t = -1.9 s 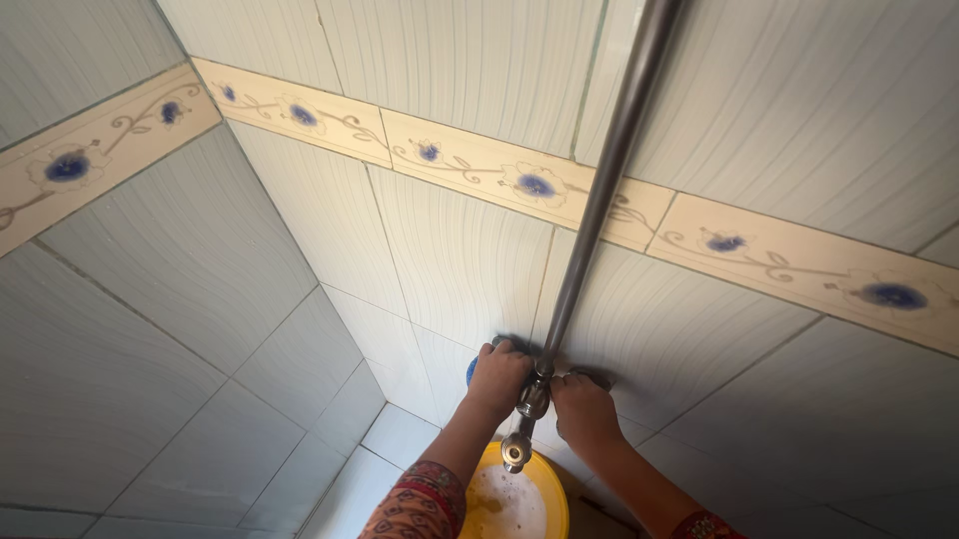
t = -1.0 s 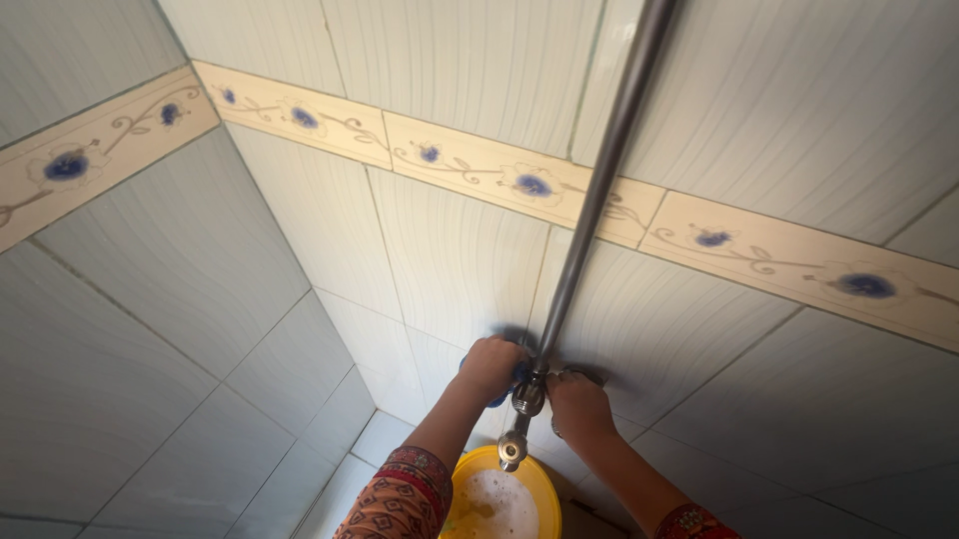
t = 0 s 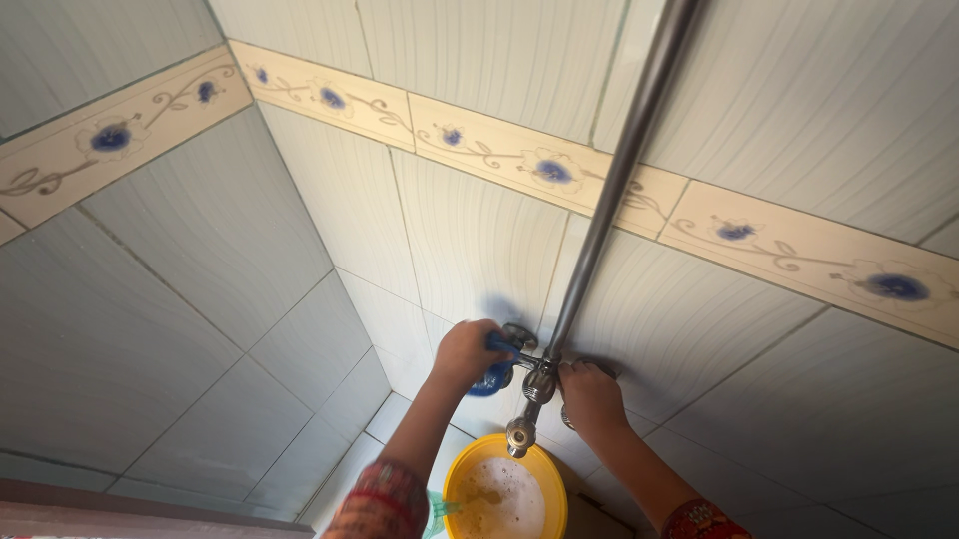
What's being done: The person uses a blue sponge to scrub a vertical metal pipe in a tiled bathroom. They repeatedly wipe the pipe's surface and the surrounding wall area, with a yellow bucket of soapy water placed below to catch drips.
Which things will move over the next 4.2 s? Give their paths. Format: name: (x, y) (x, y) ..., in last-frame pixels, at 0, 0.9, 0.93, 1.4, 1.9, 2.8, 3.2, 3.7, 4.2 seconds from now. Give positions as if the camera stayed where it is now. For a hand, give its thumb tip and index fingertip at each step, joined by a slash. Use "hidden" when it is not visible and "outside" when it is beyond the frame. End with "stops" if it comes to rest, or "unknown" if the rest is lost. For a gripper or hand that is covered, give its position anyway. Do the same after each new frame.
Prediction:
blue mesh scrubbing sponge: (496, 364) (533, 400) (534, 400) (536, 404) (497, 448) (494, 363) (527, 353) (524, 375) (513, 374)
left hand: (507, 360)/(499, 341) (550, 401)/(547, 390) (551, 400)/(547, 385) (546, 399)/(547, 394) (494, 430)/(502, 428) (504, 370)/(485, 338) (526, 372)/(530, 332) (526, 369)/(542, 358) (525, 367)/(530, 358)

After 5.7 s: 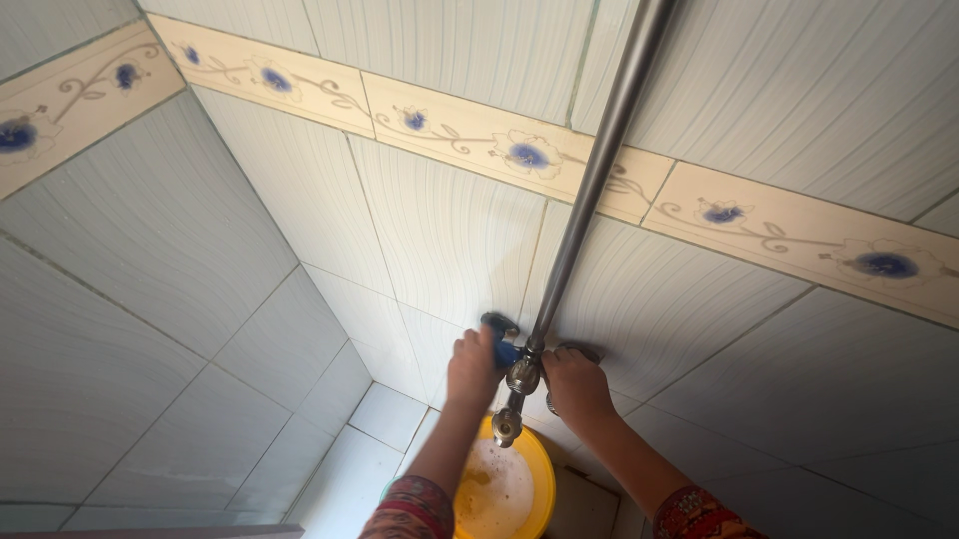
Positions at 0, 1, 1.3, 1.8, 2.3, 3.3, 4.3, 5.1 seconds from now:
blue mesh scrubbing sponge: (503, 352) (465, 382) (488, 357) (472, 387) (474, 377) (511, 413) (528, 368) (517, 388)
left hand: (499, 367)/(485, 338) (477, 378)/(455, 372) (493, 370)/(473, 351) (479, 393)/(461, 374) (478, 388)/(465, 364) (515, 430)/(501, 412) (545, 375)/(515, 369) (528, 361)/(525, 376)

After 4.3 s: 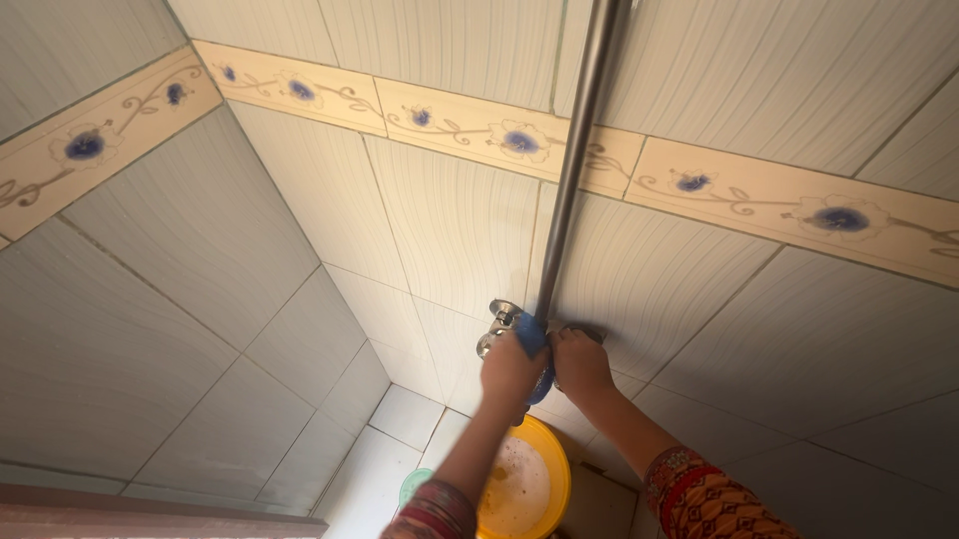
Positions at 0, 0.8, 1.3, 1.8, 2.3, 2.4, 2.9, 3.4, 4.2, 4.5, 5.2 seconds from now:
blue mesh scrubbing sponge: (532, 346) (523, 366) (530, 344) (537, 318) (536, 336) (525, 338) (500, 367) (530, 361) (595, 350) (551, 314) (549, 308)
left hand: (547, 352)/(520, 347) (531, 339)/(530, 356) (547, 346)/(518, 344) (540, 333)/(515, 304) (527, 337)/(521, 320) (517, 333)/(515, 316) (468, 339)/(510, 330) (503, 345)/(503, 348) (532, 348)/(522, 345) (536, 356)/(522, 331) (538, 356)/(526, 338)
right hand: (561, 354)/(555, 344) (559, 357)/(557, 353) (555, 352)/(559, 353) (556, 352)/(559, 352) (557, 353)/(556, 350) (554, 351)/(556, 350) (541, 362)/(543, 322) (550, 360)/(560, 338) (581, 357)/(606, 339) (547, 323)/(563, 306) (557, 319)/(561, 300)

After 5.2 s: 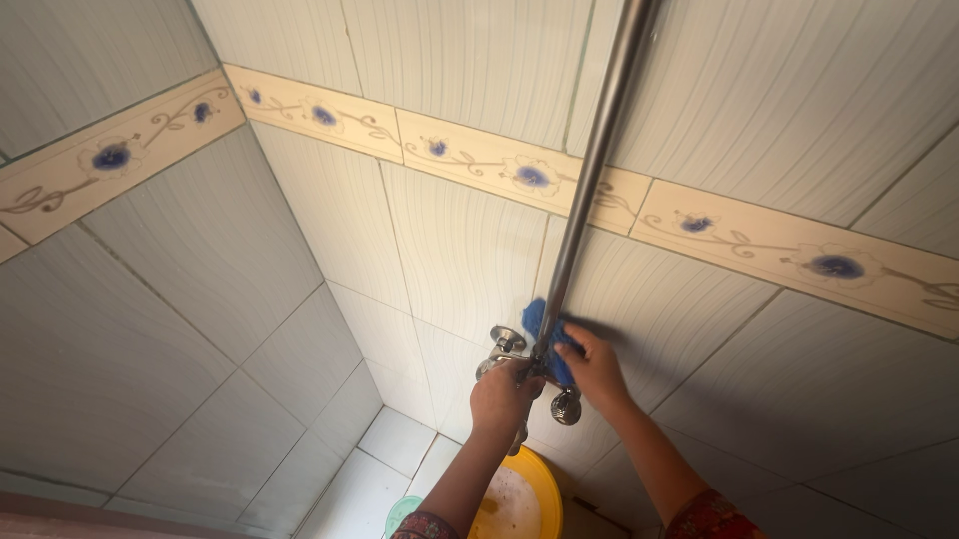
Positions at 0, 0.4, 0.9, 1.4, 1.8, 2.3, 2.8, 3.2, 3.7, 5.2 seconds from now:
blue mesh scrubbing sponge: (551, 338) (547, 349) (540, 328) (543, 337) (535, 347) (534, 356) (568, 397) (507, 386) (513, 388) (546, 335)
left hand: (541, 385)/(529, 367) (541, 385)/(531, 368) (541, 392)/(534, 375) (542, 388)/(532, 370) (542, 387)/(530, 369) (542, 388)/(532, 370) (554, 401)/(527, 384) (515, 384)/(494, 380) (504, 378)/(483, 377) (523, 344)/(540, 327)
right hand: (560, 349)/(563, 331) (554, 352)/(557, 330) (560, 345)/(559, 324) (560, 354)/(562, 333) (559, 369)/(543, 345) (561, 371)/(550, 351) (597, 394)/(580, 384) (542, 403)/(541, 382) (544, 389)/(554, 359) (559, 384)/(553, 380)

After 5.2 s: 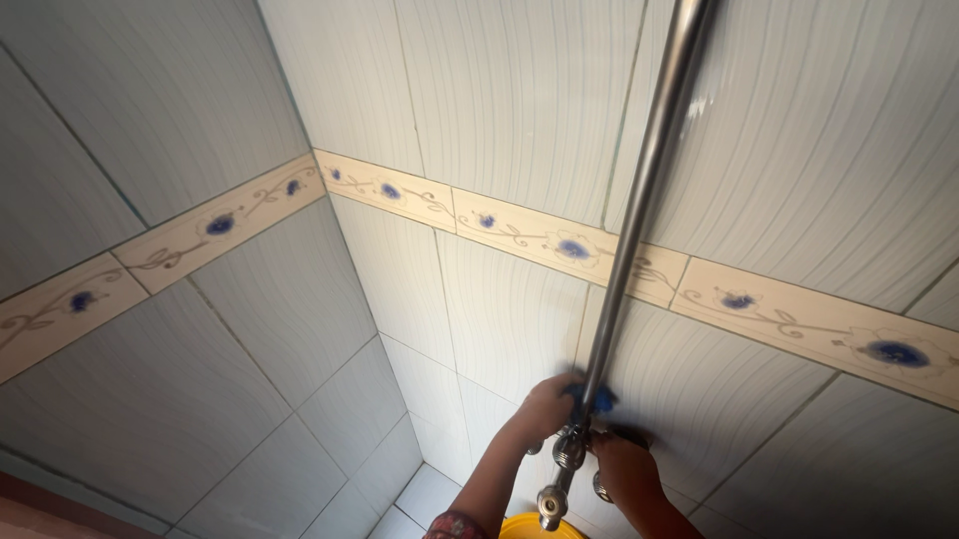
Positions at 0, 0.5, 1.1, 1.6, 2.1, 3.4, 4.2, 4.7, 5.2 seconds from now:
blue mesh scrubbing sponge: (587, 398) (581, 406) (574, 409) (567, 413) (568, 420) (571, 408) (598, 389) (596, 406) (636, 273)
left hand: (564, 406)/(582, 389) (559, 408)/(572, 393) (557, 412)/(570, 399) (556, 423)/(561, 403) (562, 433)/(573, 399) (560, 418)/(571, 398) (609, 393)/(587, 366) (607, 400)/(587, 380) (642, 264)/(616, 256)

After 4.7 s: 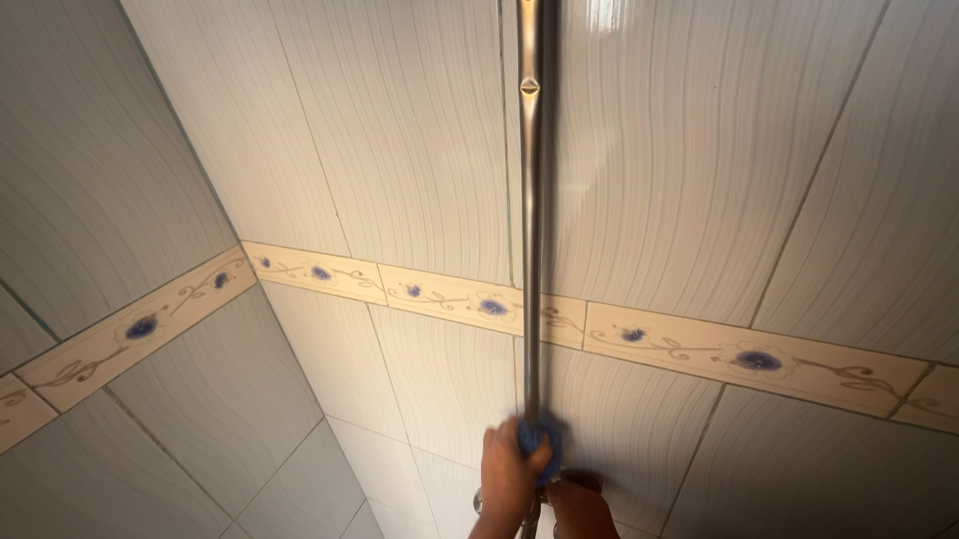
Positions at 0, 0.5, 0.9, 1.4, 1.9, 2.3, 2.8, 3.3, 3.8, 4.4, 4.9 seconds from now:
blue mesh scrubbing sponge: (541, 446) (546, 315) (543, 453) (548, 310) (542, 426) (543, 363) (544, 441) (547, 390) (543, 447) (543, 451) (546, 426)
left hand: (549, 438)/(529, 422) (550, 307)/(528, 302) (545, 450)/(527, 435) (553, 297)/(529, 296) (547, 424)/(525, 413) (548, 355)/(527, 351) (548, 432)/(528, 428) (549, 381)/(527, 375) (550, 438)/(533, 425) (547, 447)/(527, 433) (548, 420)/(528, 416)

